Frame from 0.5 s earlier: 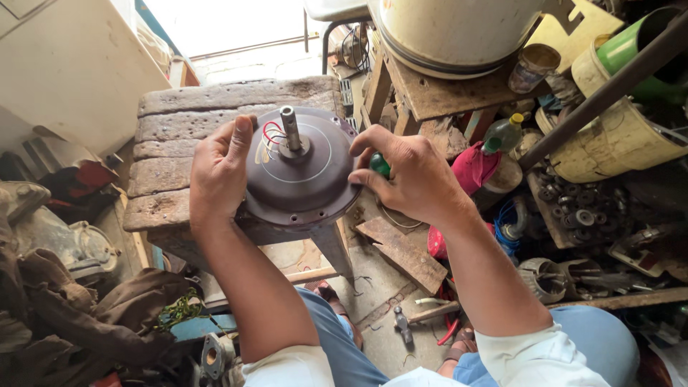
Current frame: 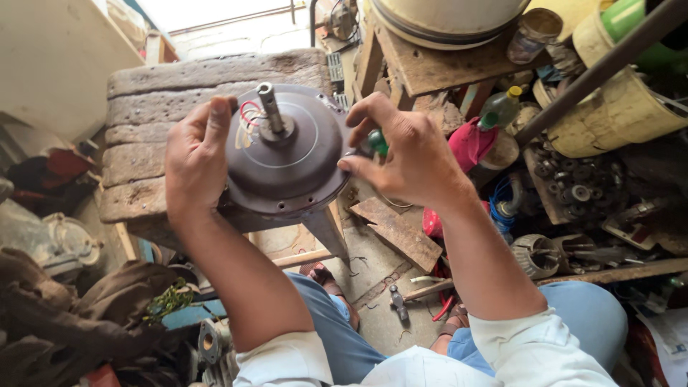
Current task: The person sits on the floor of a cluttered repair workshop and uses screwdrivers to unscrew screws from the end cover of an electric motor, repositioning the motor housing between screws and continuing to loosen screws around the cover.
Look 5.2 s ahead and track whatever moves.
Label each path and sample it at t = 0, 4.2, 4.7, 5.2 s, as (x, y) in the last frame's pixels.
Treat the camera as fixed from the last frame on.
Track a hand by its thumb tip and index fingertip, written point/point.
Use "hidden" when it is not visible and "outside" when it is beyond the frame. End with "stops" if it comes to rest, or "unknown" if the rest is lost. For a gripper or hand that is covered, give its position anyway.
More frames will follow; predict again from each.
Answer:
round dark brown fan motor housing: (282, 151) (277, 152) (272, 147) (266, 143)
green-handled screwdriver: (377, 142) (465, 49) (450, 61) (428, 77)
left hand: (221, 100)/(239, 108) (136, 121)/(164, 112) unknown
right hand: (347, 159)/(353, 128) (438, 58)/(457, 48) unknown

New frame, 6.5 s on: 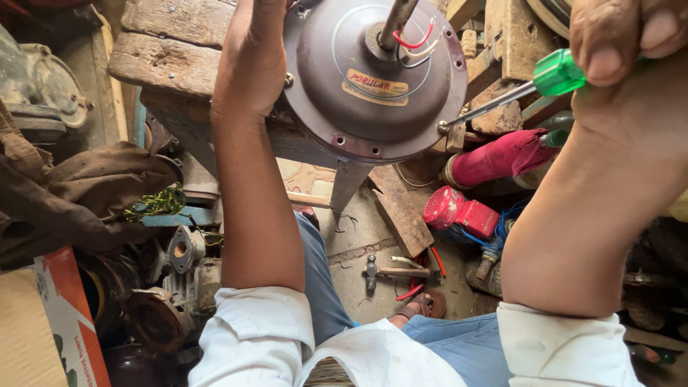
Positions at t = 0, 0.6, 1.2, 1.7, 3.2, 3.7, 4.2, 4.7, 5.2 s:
green-handled screwdriver: (554, 75) (550, 64) (546, 72) (531, 80) (662, 46) (485, 122) (479, 120) (493, 128) (578, 53)
small metal screw: (443, 127) (442, 127) (443, 127) (450, 111) (480, 108) (457, 112) (455, 113) (459, 120) hidden
left hand: outside outside/(313, 26) outside/(297, 46) (352, 12)/outside outside outside outside outside (339, 9)/outside
right hand: (650, 10)/(614, 23) (636, 38)/(600, 38) (612, 60)/(585, 51) (612, 42)/(589, 34) (560, 41)/outside (447, 116)/(468, 88) (447, 115)/(491, 75) (451, 122)/(489, 93) (550, 44)/(586, 35)

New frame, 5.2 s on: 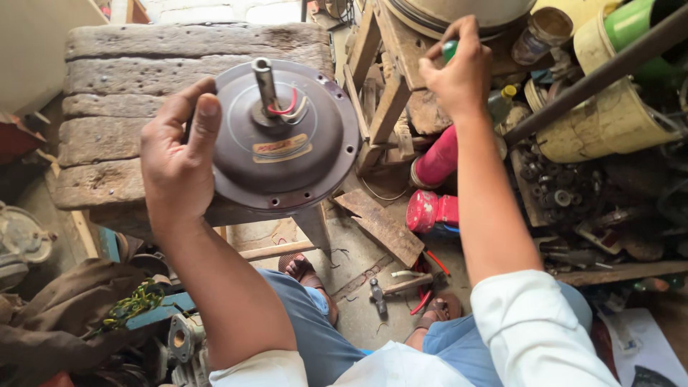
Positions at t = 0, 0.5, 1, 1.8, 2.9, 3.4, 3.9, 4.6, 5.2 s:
green-handled screwdriver: (450, 51) (518, 109) (427, 43) (416, 47) (411, 55) hidden hidden (391, 48) (409, 47)
left hand: (212, 99)/(209, 83) (133, 148)/(92, 109) (156, 111)/(198, 67) (148, 111)/(214, 80) (184, 107)/(219, 76) (221, 107)/(211, 81) (223, 107)/(215, 80) (235, 106)/(216, 80) (235, 103)/(218, 78)
right hand: (427, 51)/(448, 35) (601, 32)/(563, 47) outside outside/(463, 12) outside/(451, 28) unknown

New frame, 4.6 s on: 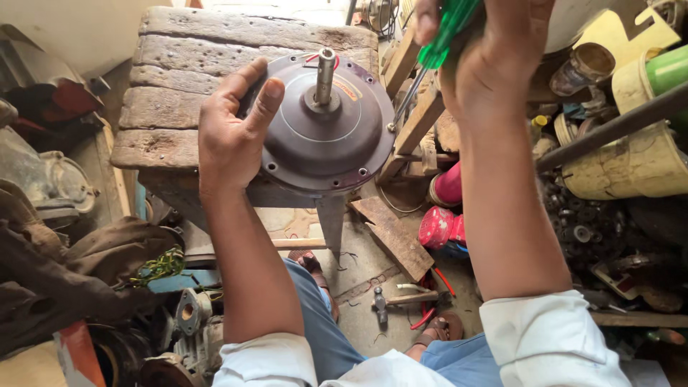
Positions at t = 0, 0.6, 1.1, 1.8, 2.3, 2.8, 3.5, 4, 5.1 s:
green-handled screwdriver: (435, 52) (450, 57) (439, 77) (436, 51) (449, 50) (455, 53) (424, 127) (424, 124) (498, 88)
left hand: (278, 88)/(262, 65) (279, 85)/(264, 63) (277, 88)/(272, 65) (268, 74)/(267, 60) (266, 73)/(267, 60) (268, 74)/(267, 60) (265, 77)/(264, 62) stops
right hand: outside outside (512, 14)/(474, 57) outside outside outside (382, 132)/(393, 120) (395, 131)/(401, 102) (454, 85)/(484, 73)

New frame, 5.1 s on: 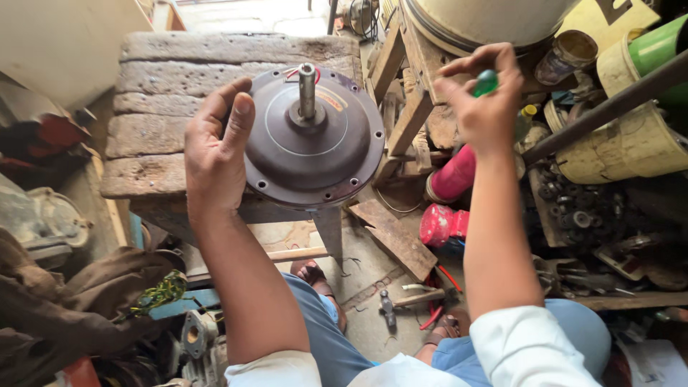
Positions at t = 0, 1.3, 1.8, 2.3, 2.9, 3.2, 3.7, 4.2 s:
round dark brown fan motor housing: (312, 134) hidden hidden (512, 240) (415, 242) (406, 244) (409, 248) (418, 254)
green-handled screwdriver: (485, 83) hidden (545, 255) (496, 284) (434, 303) (420, 309) (431, 285) (464, 265)

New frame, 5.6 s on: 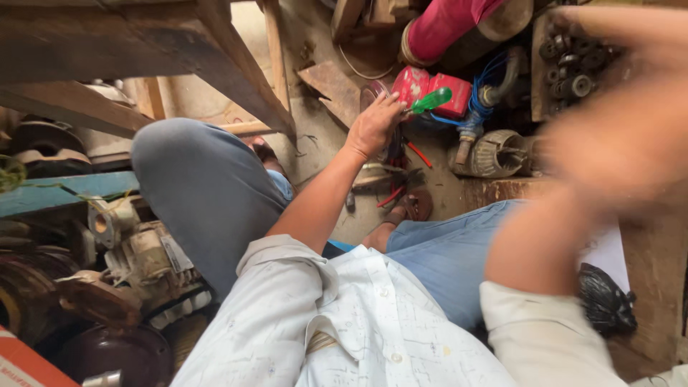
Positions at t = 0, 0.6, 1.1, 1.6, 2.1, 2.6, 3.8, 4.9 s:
round dark brown fan motor housing: (378, 102) (390, 123) (388, 117) (376, 111) (359, 103) (359, 109) (363, 103) (371, 128)
green-handled screwdriver: (421, 105) (410, 108) (414, 102) (402, 156) (383, 187) (379, 178) (382, 166) (389, 149)
left hand: (405, 116)/(408, 99) (409, 146)/(390, 74) (403, 147)/(387, 74) (385, 142)/(367, 65) (370, 121)/(352, 59) (368, 122)/(353, 65) (378, 124)/(355, 59) (383, 151)/(367, 93)
right hand: (477, 29)/(467, 46) (460, 71)/(435, 105) (422, 63)/(422, 86) (403, 166)/(409, 148) (379, 193)/(387, 180) (377, 193)/(385, 176) (382, 185)/(382, 170) (392, 171)/(391, 161)

